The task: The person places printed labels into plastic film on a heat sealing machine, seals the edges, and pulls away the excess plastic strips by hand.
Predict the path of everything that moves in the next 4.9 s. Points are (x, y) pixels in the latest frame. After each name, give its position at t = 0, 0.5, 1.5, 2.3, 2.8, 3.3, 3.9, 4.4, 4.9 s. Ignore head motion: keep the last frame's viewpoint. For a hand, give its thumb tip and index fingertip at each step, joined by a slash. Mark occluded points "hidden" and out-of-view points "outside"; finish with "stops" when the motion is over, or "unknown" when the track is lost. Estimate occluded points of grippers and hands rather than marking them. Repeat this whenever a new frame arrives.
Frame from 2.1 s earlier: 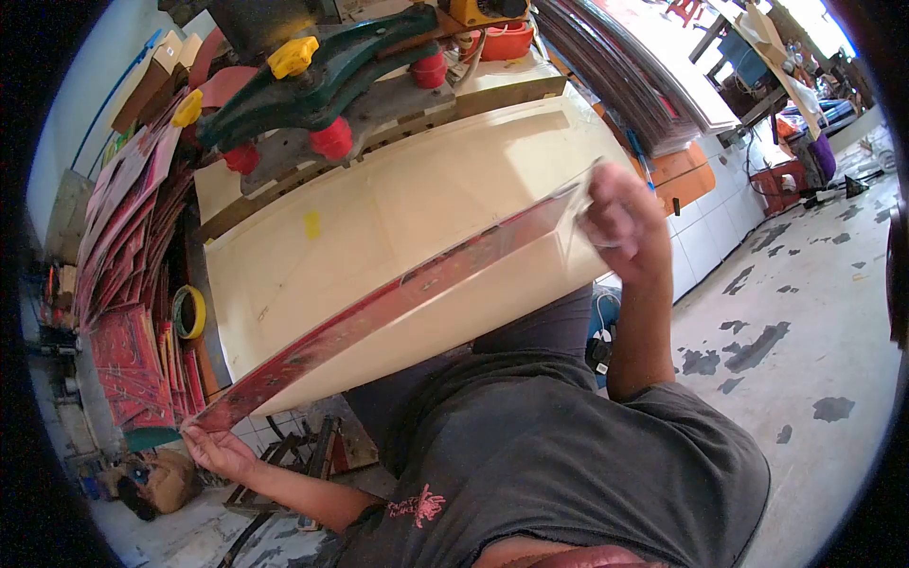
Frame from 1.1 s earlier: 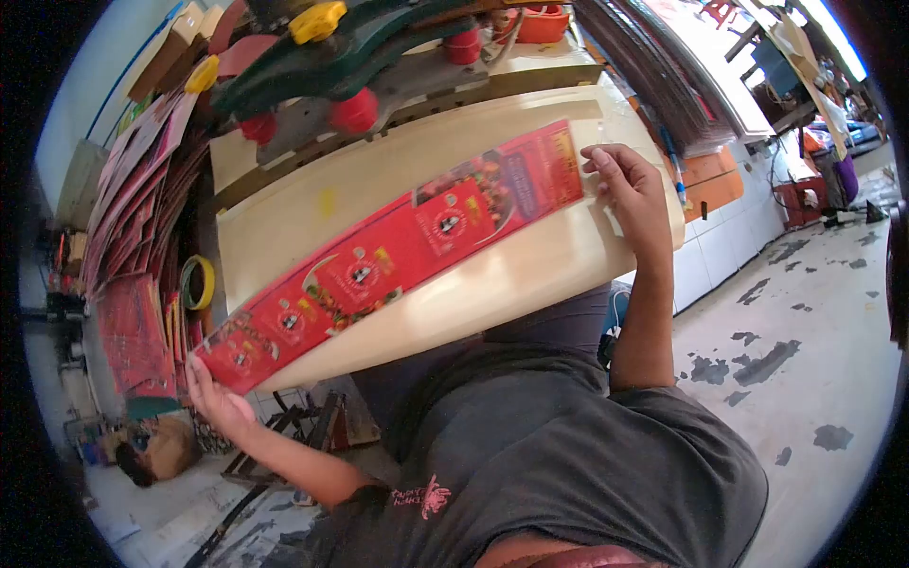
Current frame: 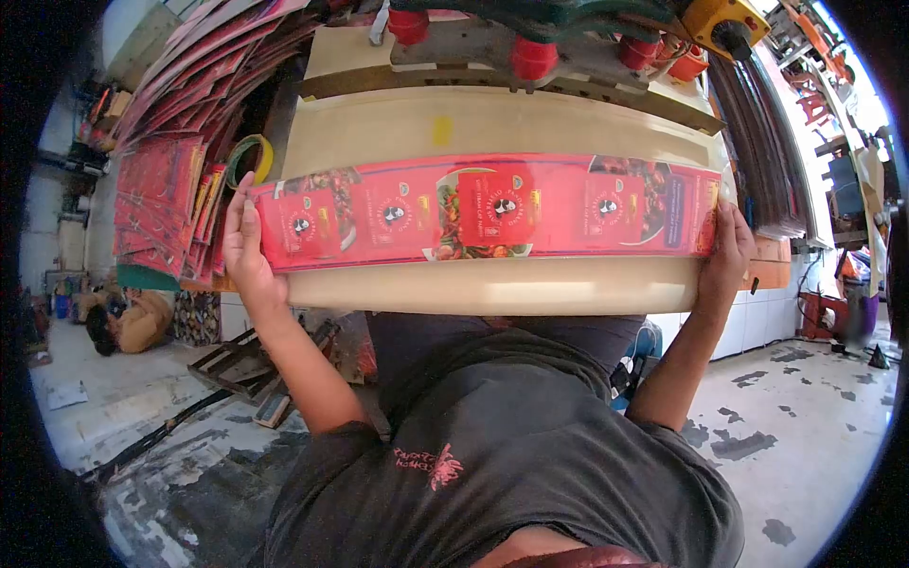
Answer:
long red printed label in plastic film: (490, 207) (487, 196) (491, 180) (487, 185) (483, 187) (478, 182) (473, 181) (493, 187) (496, 197)
left hand: (248, 206)/(250, 177) (220, 236)/(227, 190) (259, 217)/(242, 179) (238, 217)/(234, 192) (242, 211)/(233, 186) (237, 213)/(230, 193) (235, 221)/(227, 195) (255, 206)/(254, 181) (259, 205)/(233, 184)
right hand: (727, 204)/(709, 195) (733, 202)/(712, 196) (725, 198)/(704, 197) (716, 200)/(695, 206) (722, 203)/(700, 207) (719, 204)/(698, 212) (709, 202)/(694, 208) (729, 203)/(709, 205) (762, 222)/(748, 211)

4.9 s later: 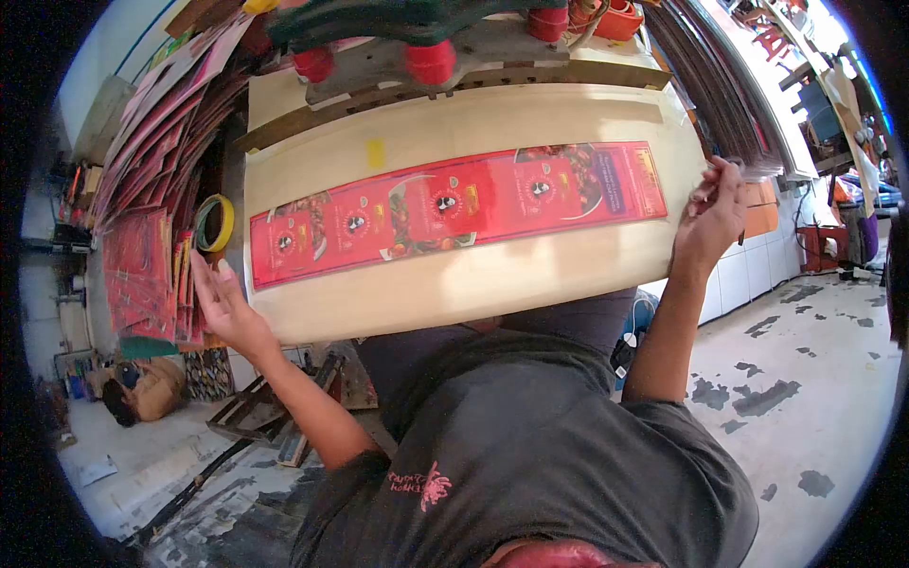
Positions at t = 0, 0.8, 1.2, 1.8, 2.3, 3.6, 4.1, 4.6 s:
thin clear plastic strip: (706, 192) (456, 381) (564, 245) (559, 247) (536, 239) (525, 213) (502, 224) (505, 237)
left hand: (224, 264)/(200, 249) (443, 415)/(502, 323) (445, 341)/(467, 352) (386, 316)/(405, 342) (293, 287)/(317, 322) (238, 245)/(259, 273) (224, 263)/(249, 293) (213, 278)/(245, 310)
right hand: (730, 168)/(712, 159) (491, 389)/(482, 371) (582, 235)/(570, 245) (736, 159)/(723, 159) (731, 146)/(733, 181) (754, 158)/(749, 193) (760, 173)/(752, 175) (758, 172)/(753, 175)

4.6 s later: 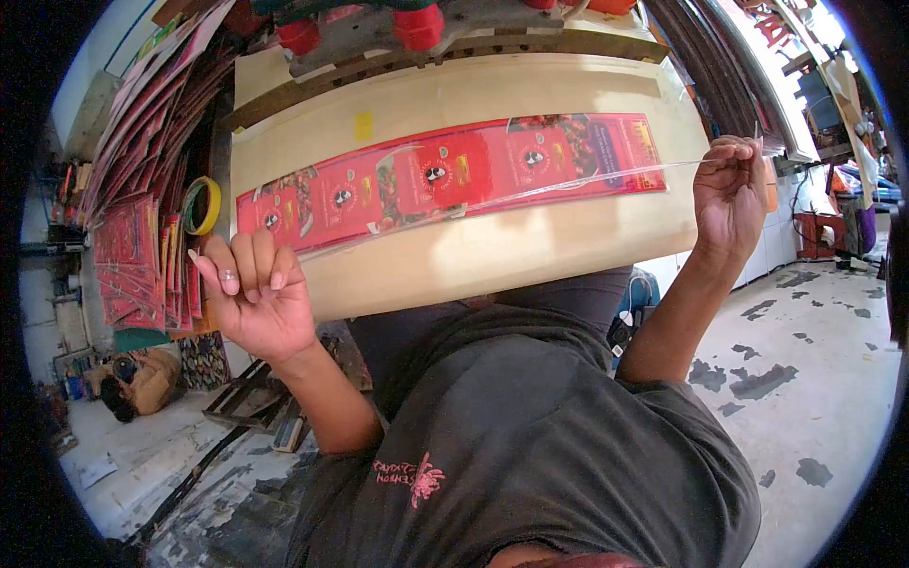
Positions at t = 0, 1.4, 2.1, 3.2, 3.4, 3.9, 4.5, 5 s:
long red printed label in plastic film: (447, 175) (447, 175) (447, 175) (435, 165) (441, 167) (445, 172) (445, 176) (439, 201)
thin clear plastic strip: (497, 202) (390, 325) hidden hidden hidden hidden hidden hidden
left hand: (193, 258)/(226, 290) (185, 430)/(203, 400) (209, 317)/(206, 304) (235, 283)/(225, 268) (235, 287)/(231, 270) (226, 293)/(229, 271) (238, 280)/(242, 264) (234, 299)/(241, 286)
right hand: (761, 148)/(756, 151) (698, 174)/(660, 171) (657, 132)/(663, 124) (668, 138)/(667, 138) (671, 139)/(668, 137) (692, 140)/(683, 128) (705, 145)/(691, 121) (706, 181)/(681, 152)

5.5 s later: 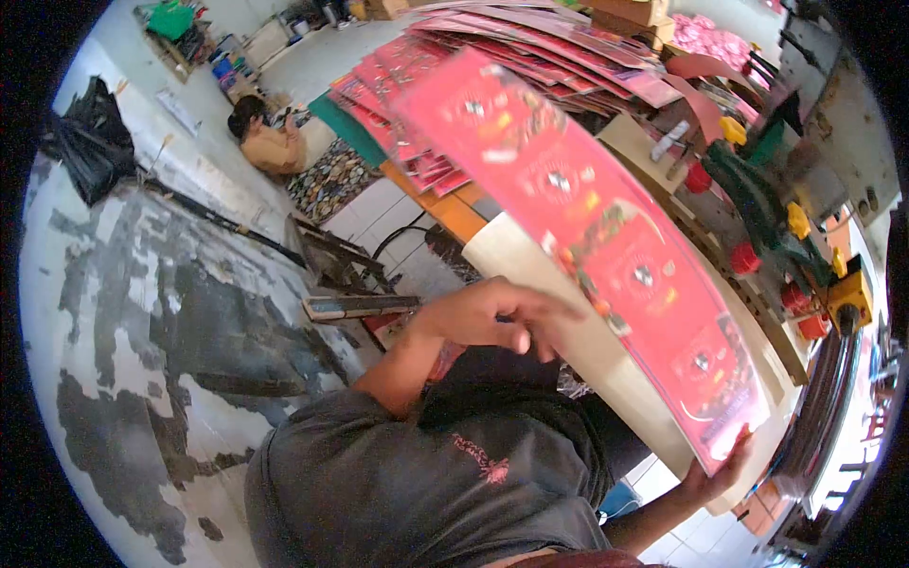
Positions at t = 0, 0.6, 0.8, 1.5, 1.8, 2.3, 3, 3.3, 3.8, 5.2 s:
long red printed label in plastic film: (618, 248) (528, 78) (534, 17) (561, 40) (587, 48) stops
left hand: (534, 355)/(566, 338) (482, 53)/(488, 45) outside (568, 47)/(570, 31) (563, 55)/(569, 43) (552, 175)/(569, 163) (438, 381)/(441, 387) (448, 388)/(445, 390) (421, 383)/(424, 388) (426, 393)/(429, 391)
right hand: (747, 442)/(748, 416) (727, 396)/(721, 386) (720, 401)/(716, 393) (726, 398)/(718, 393) (724, 401)/(717, 396) (785, 450)/(780, 442) (818, 518)/(813, 518) unknown

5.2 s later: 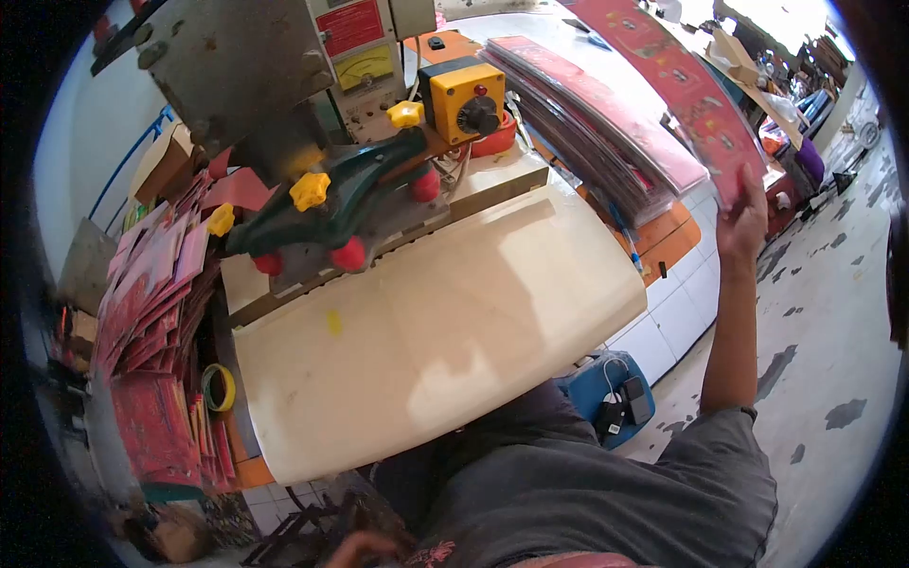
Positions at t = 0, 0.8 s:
long red printed label in plastic film: (685, 88) (711, 76)
right hand: (749, 169)/(744, 161) (795, 269)/(791, 264)

